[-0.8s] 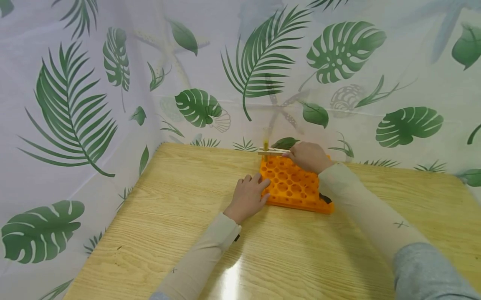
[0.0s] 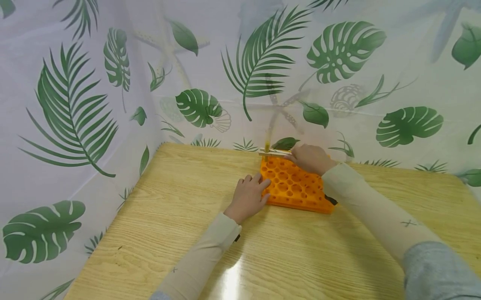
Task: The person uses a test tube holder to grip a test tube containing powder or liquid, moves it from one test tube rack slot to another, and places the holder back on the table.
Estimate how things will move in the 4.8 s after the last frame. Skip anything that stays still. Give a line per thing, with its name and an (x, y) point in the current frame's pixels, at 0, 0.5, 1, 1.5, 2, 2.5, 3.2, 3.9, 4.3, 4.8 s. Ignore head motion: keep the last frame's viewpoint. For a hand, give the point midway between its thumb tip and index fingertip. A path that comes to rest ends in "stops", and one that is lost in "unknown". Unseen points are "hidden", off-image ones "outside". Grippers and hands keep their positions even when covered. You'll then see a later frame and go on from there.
wooden test tube holder: (277, 153) (277, 154) (277, 155) (277, 152) (279, 150) (279, 149) (279, 145) (280, 141) (281, 137) (280, 135)
right hand: (295, 160) (294, 161) (294, 161) (295, 159) (294, 156) (296, 155) (294, 151) (295, 149) (298, 146) (299, 145)

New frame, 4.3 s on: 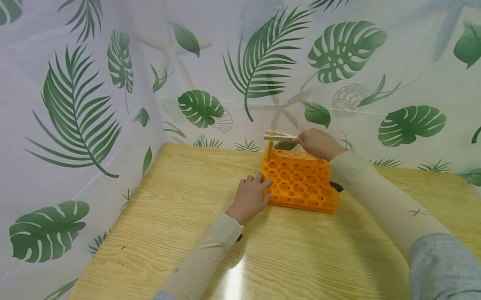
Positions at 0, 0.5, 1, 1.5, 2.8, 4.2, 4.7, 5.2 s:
wooden test tube holder: (283, 137) (282, 135) (284, 133) (283, 132) (281, 135) (282, 130) (289, 128) (299, 130)
right hand: (300, 146) (300, 145) (300, 143) (299, 141) (298, 143) (300, 139) (307, 139) (318, 142)

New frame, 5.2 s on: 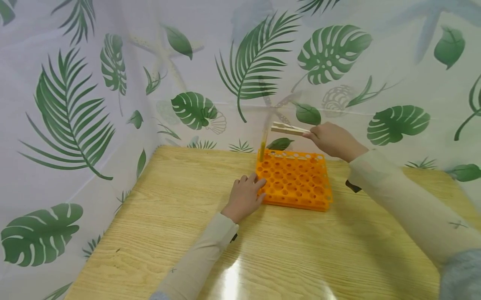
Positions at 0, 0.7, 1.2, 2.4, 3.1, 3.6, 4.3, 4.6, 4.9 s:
wooden test tube holder: (291, 130) (305, 135) (330, 140) (334, 183) (313, 209) (302, 212) (296, 213) (292, 213) (290, 214)
right hand: (310, 141) (326, 149) (347, 155) (349, 189) (328, 207) (318, 213) (311, 212) (308, 211) (306, 212)

